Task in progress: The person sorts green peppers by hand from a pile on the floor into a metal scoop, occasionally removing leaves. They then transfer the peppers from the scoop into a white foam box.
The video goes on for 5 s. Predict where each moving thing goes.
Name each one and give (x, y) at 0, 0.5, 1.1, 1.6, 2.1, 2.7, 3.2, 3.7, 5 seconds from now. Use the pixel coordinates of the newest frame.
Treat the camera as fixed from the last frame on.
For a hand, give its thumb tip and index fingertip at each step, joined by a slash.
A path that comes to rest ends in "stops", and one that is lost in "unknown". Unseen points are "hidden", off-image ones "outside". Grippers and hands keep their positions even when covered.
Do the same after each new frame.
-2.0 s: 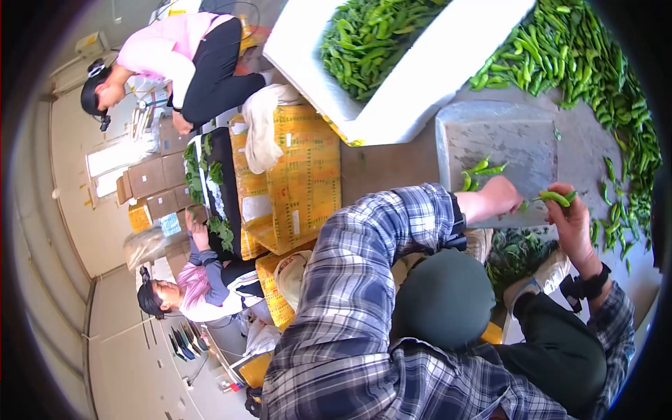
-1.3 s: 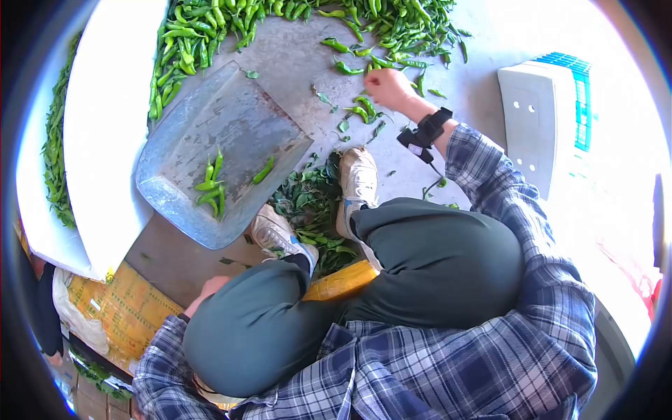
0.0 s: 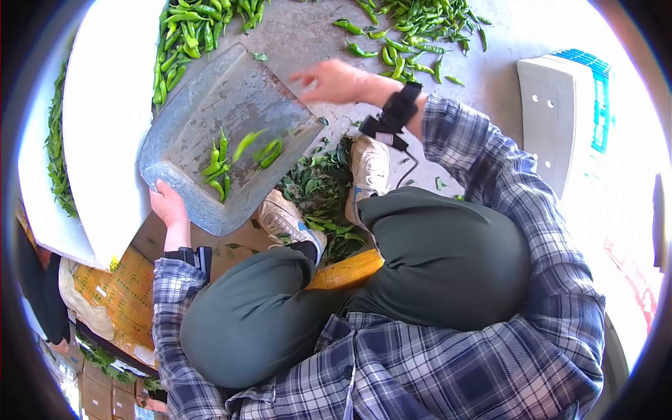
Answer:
green pepper: (360, 51) (360, 51) (346, 25) (254, 123) hidden hidden hidden hidden hidden
right hand: (310, 88)/(299, 78) (350, 101)/(349, 99) (362, 36)/(363, 30) (295, 80)/(290, 75) (264, 63)/(265, 61) (349, 62)/(346, 63) (410, 78)/(405, 76) (401, 42)/(396, 41) (392, 85)/(393, 76)

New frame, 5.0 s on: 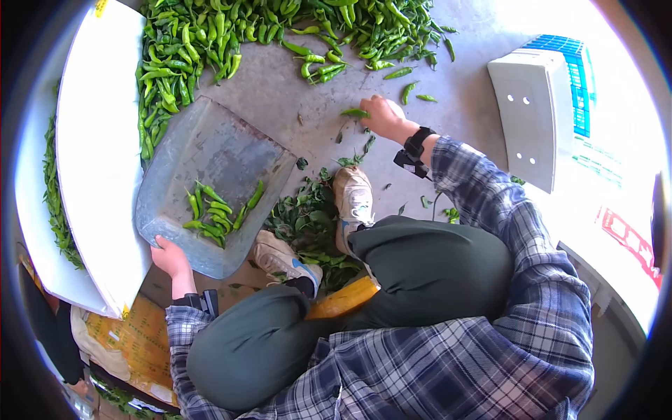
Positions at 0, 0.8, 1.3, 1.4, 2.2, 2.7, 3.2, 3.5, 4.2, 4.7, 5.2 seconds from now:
metal scoop: (213, 186) (211, 186) (210, 187) (210, 187) (212, 186) (210, 186) (208, 187) (207, 194) (202, 195) stops
green pepper: (355, 112) (307, 113) hidden hidden hidden hidden hidden hidden hidden hidden hidden
green pepper: hidden hidden hidden hidden (302, 69) (293, 59) (252, 89) hidden hidden hidden hidden
handful of green peppers: hidden hidden hidden hidden hidden hidden hidden hidden (271, 88) (284, 85) (264, 93)
right hand: (363, 117)/(363, 107) (299, 130)/(297, 126) (576, 96)/(568, 99) (565, 75)/(559, 75) (323, 89)/(327, 72) (283, 70)/(299, 45) (261, 101)/(257, 87) (200, 114)/(187, 104) (283, 83)/(258, 73) (305, 84)/(308, 79) (269, 96)/(267, 82)

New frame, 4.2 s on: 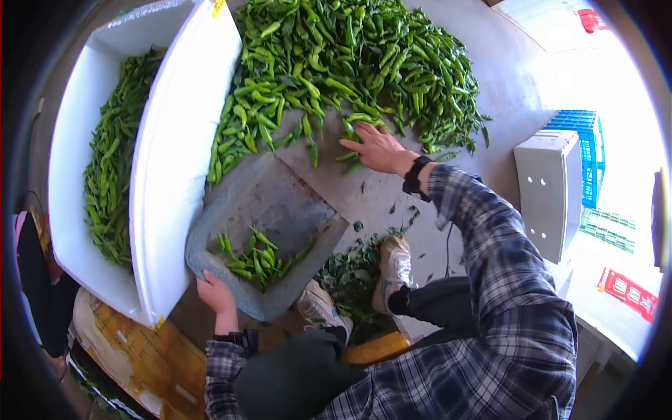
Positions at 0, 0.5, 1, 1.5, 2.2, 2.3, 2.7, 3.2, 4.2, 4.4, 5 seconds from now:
handful of green peppers: (351, 155) (358, 155) (339, 157) (362, 168) hidden hidden hidden hidden hidden hidden hidden
right hand: (362, 154)/(342, 140) (376, 158)/(379, 154) (347, 162)/(345, 148) (356, 156)/(350, 155) (363, 167)/(362, 158) (370, 160)/(371, 153) (336, 196)/(334, 188) (391, 178)/(396, 161) (300, 144)/(307, 133) (295, 131)/(300, 120) (283, 164)/(282, 151)

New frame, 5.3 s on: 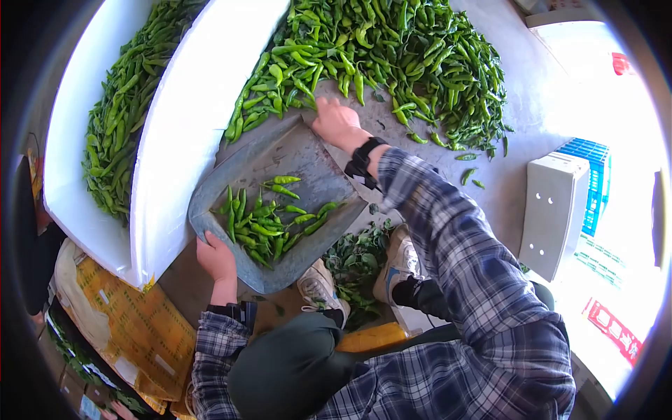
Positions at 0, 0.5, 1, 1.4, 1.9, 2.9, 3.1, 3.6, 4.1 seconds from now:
pair of green peppers: hidden hidden (387, 161) (387, 161) (387, 161) (352, 174) (343, 164) (284, 216) hidden
green pepper: hidden hidden (379, 118) (379, 118) (379, 118) (379, 118) (379, 118) (379, 118) (361, 132)
right hand: (320, 120)/(323, 106) (333, 88)/(332, 62) (383, 123)/(383, 120) (345, 148)/(346, 131) (334, 150)/(340, 134) (359, 169)/(362, 158) (344, 172)/(349, 159) (303, 207)/(305, 198) (368, 141)/(376, 127)

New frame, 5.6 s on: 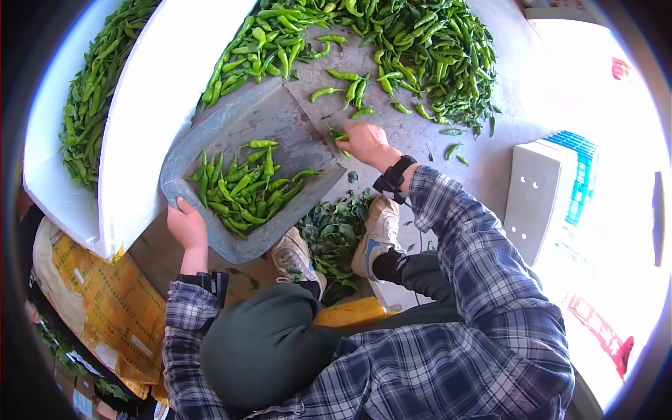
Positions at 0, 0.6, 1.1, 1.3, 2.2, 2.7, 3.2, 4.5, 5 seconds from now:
handful of green peppers: (354, 90) (354, 90) (354, 92) (349, 87) (285, 110) hidden hidden hidden hidden
handful of green peppers: hidden hidden hidden hidden (328, 42) (328, 42) (327, 40) (276, 112) hidden
right hand: (339, 142)/(349, 134) (347, 120)/(346, 116) (360, 82)/(366, 84) (344, 87)/(363, 78) (288, 126)/(286, 114) (354, 65)/(361, 58) (333, 60)/(327, 53) (305, 104)/(301, 90) (373, 123)/(374, 114)

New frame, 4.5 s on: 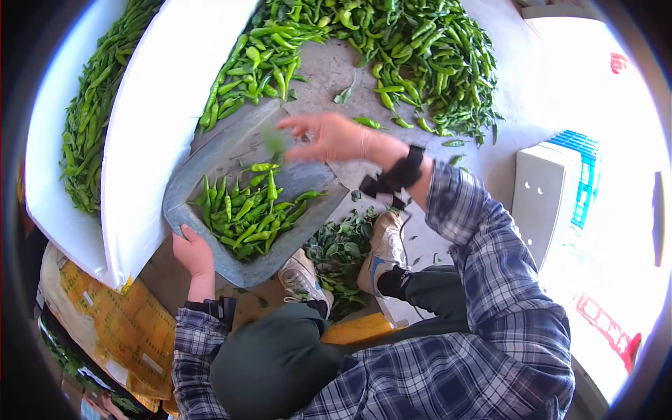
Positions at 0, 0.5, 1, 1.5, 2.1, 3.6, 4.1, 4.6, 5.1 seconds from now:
handful of green peppers: hidden (388, 96) (388, 96) (366, 99) (318, 127) hidden hidden hidden hidden
right hand: (303, 130)/(298, 115) (374, 142)/(375, 132) (352, 141)/(352, 138) (385, 102)/(385, 91) (352, 122)/(357, 114) (390, 132)/(396, 129) (390, 117)/(401, 118) (335, 134)/(337, 123) (351, 97)/(355, 88)

